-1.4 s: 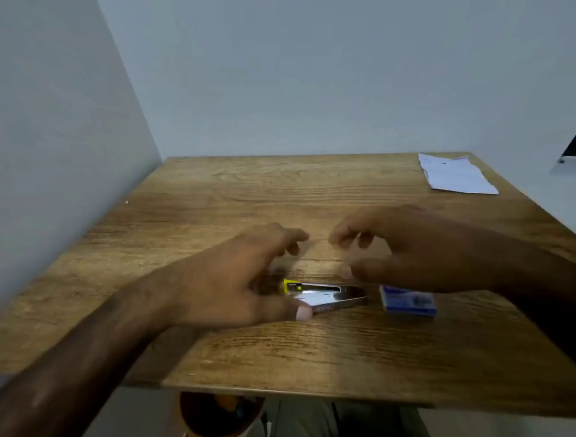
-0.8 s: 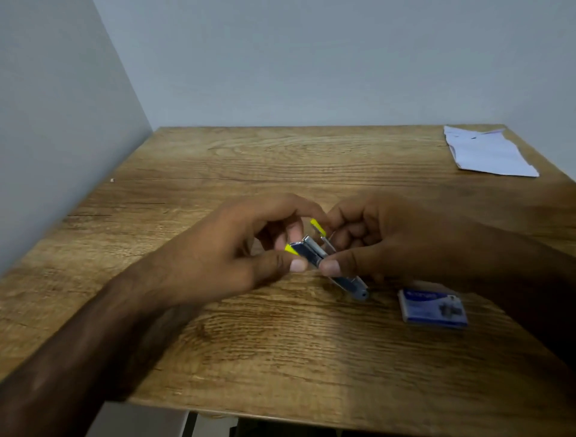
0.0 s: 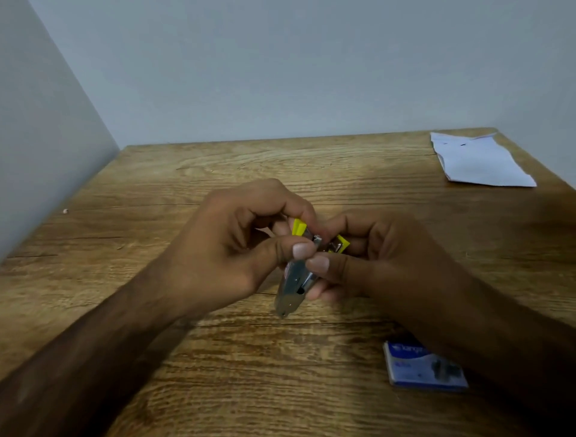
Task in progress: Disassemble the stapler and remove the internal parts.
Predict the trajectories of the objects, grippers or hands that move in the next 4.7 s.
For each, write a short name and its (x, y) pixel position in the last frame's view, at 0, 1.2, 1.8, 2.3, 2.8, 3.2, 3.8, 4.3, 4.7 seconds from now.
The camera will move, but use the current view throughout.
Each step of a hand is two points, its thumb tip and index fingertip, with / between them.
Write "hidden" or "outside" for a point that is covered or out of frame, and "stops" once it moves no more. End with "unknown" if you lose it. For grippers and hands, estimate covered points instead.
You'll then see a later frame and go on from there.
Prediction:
metal stapler with yellow tips: (304, 268) (256, 314) (260, 315) (292, 307) (287, 308) (294, 311) (294, 294) (315, 261) (344, 213)
left hand: (310, 244)/(314, 231) (192, 328)/(195, 297) (237, 329)/(252, 273) (301, 317)/(329, 296) (313, 325)/(301, 300) (273, 303)/(286, 296) (291, 294)/(295, 301) (308, 252)/(320, 257) (319, 242)/(322, 213)
right hand: (314, 260)/(305, 246) (317, 324)/(312, 298) (322, 324)/(311, 298) (331, 326)/(318, 299) (334, 323)/(327, 299) (333, 323)/(320, 300) (331, 286)/(321, 270) (339, 216)/(331, 179) (310, 270)/(277, 251)

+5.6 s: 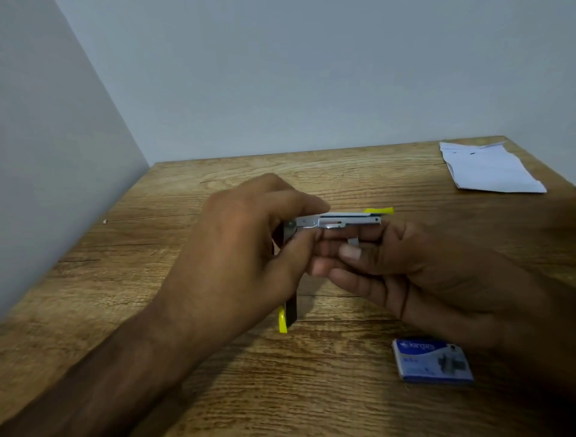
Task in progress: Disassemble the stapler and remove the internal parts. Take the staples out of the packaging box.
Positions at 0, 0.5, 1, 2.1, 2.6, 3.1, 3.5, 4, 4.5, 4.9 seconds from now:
metal stapler with yellow tips: (315, 223) (288, 290) (323, 277) (329, 303) (260, 305) stops
blue staple box: (433, 360) (433, 360) (433, 360) (433, 360) (433, 360) (451, 362) (458, 352) (480, 360) (463, 363) (458, 372)
short strip of staples: (354, 242) (357, 275) hidden outside outside outside outside outside stops
left hand: (311, 232)/(328, 213) (298, 280)/(316, 288) (299, 281)/(324, 293) (326, 312)/(351, 307) (347, 316)/(342, 276) (464, 403)/(456, 347) (485, 391)/(454, 338) (487, 407)/(447, 344) (474, 417)/(411, 365) (472, 416)/(423, 360)
right hand: (348, 254)/(316, 234) (348, 289)/(331, 282) (391, 276)/(382, 291) outside outside outside/(465, 362) (476, 397)/(450, 343) (541, 424)/(474, 326) (456, 359)/(426, 352) (440, 360)/(419, 357)

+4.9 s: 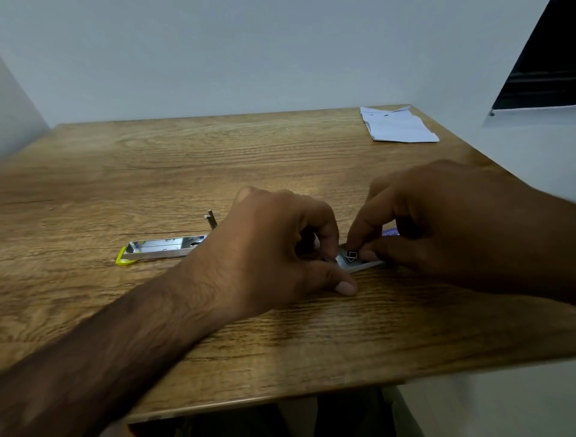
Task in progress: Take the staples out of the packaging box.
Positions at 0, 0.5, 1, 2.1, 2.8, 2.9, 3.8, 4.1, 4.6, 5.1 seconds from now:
blue staple box: (364, 257) (361, 259) (359, 256) (381, 266) stops
short strip of staples: (352, 256) hidden hidden (353, 239) (353, 236) (355, 237) (357, 222) (347, 203) (285, 168) (245, 195)
left hand: (374, 287)/(337, 255) (376, 287)/(340, 256) (374, 270)/(345, 236) (362, 247)/(358, 232) (364, 243)/(354, 235) (364, 245)/(356, 235) (351, 230)/(353, 215) (349, 214)/(333, 207) (270, 173)/(268, 184) (207, 171)/(213, 180)
right hand: (350, 251)/(333, 251) (330, 257)/(321, 250) (344, 244)/(332, 248) (356, 226)/(356, 243) (360, 233)/(352, 239) (359, 232)/(346, 235) (372, 223)/(349, 228) (357, 189)/(349, 204) unknown

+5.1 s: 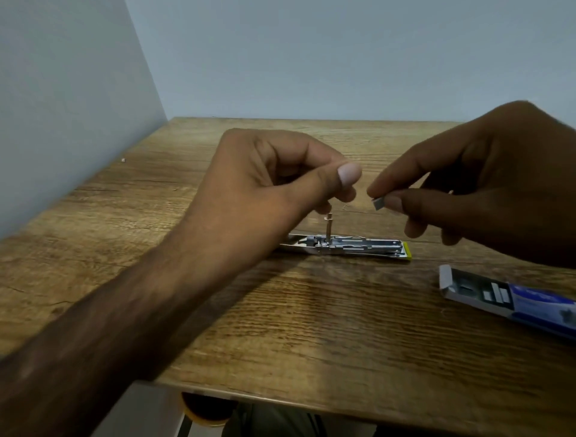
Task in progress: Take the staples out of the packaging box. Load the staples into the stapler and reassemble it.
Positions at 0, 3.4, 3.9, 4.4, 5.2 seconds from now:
metal stapler with yellow tips: (328, 245) (340, 242) (348, 237) (375, 238) (335, 234)
short strip of staples: (379, 204) (375, 241) hidden hidden hidden
left hand: (347, 175)/(348, 184) (340, 247)/(327, 246) (336, 234)/(334, 218) (359, 242)/(371, 235) (318, 251)/(319, 231)

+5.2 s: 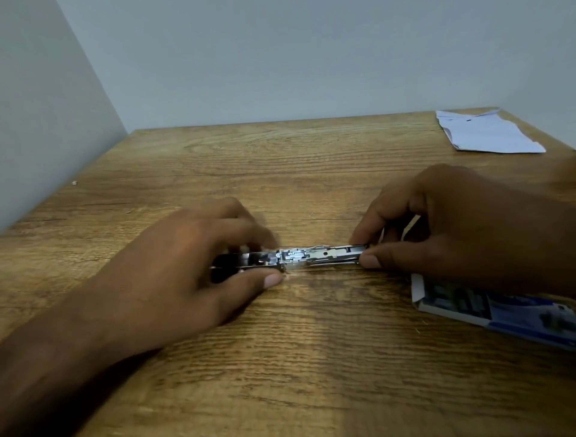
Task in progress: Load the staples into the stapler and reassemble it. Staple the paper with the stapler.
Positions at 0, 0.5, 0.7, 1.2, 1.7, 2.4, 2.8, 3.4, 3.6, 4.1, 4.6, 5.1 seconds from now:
metal stapler with yellow tips: (292, 258) (295, 234) (315, 207) (322, 187) (328, 193) (316, 194) (306, 199) (307, 243) (304, 249) (300, 252) (304, 258) (304, 258)
left hand: (280, 274)/(282, 249) (267, 228)/(265, 222) (307, 209)/(290, 206) (318, 176)/(321, 171) (327, 189)/(334, 189) (321, 173)/(304, 170) (328, 227)/(298, 166) (307, 269)/(294, 223) (306, 270)/(293, 231) (297, 270)/(288, 233) (302, 246)/(294, 212) (443, 129)/(440, 114)
right hand: (364, 265)/(342, 251) (356, 217)/(346, 201) (352, 190)/(336, 162) (338, 168)/(324, 152) (343, 174)/(322, 147) (333, 180)/(316, 151) (314, 228)/(287, 173) (316, 257)/(289, 223) (318, 262)/(292, 228) (313, 269)/(294, 234) (312, 256)/(301, 223) (422, 150)/(416, 148)

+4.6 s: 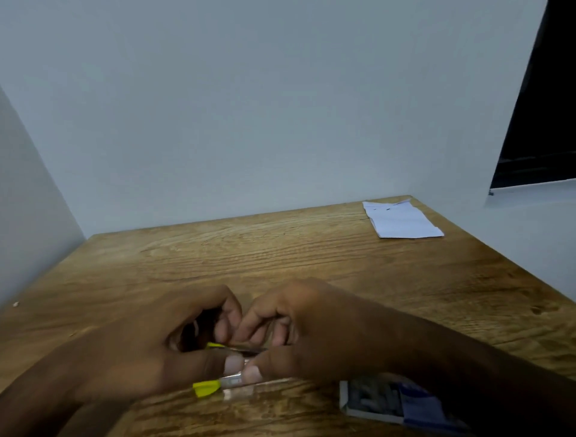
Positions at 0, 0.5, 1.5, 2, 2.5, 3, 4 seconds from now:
metal stapler with yellow tips: (236, 376) (236, 376) (236, 376) (236, 376) (236, 376) (236, 376) (310, 289)
folded white paper: (401, 220) (401, 220) (388, 219) (352, 233) (270, 279) (254, 287) (251, 278)
left hand: (239, 361)/(235, 322) (353, 235)/(351, 221) (389, 236)/(383, 227) (348, 256)/(337, 257) (251, 319)/(249, 296) (251, 326)/(259, 308) (252, 305)/(254, 307)
right hand: (246, 374)/(238, 336) (343, 250)/(339, 247) (408, 236)/(387, 230) (367, 253)/(365, 247) (289, 303)/(280, 290) (270, 318)/(259, 305) (284, 277)/(276, 293)

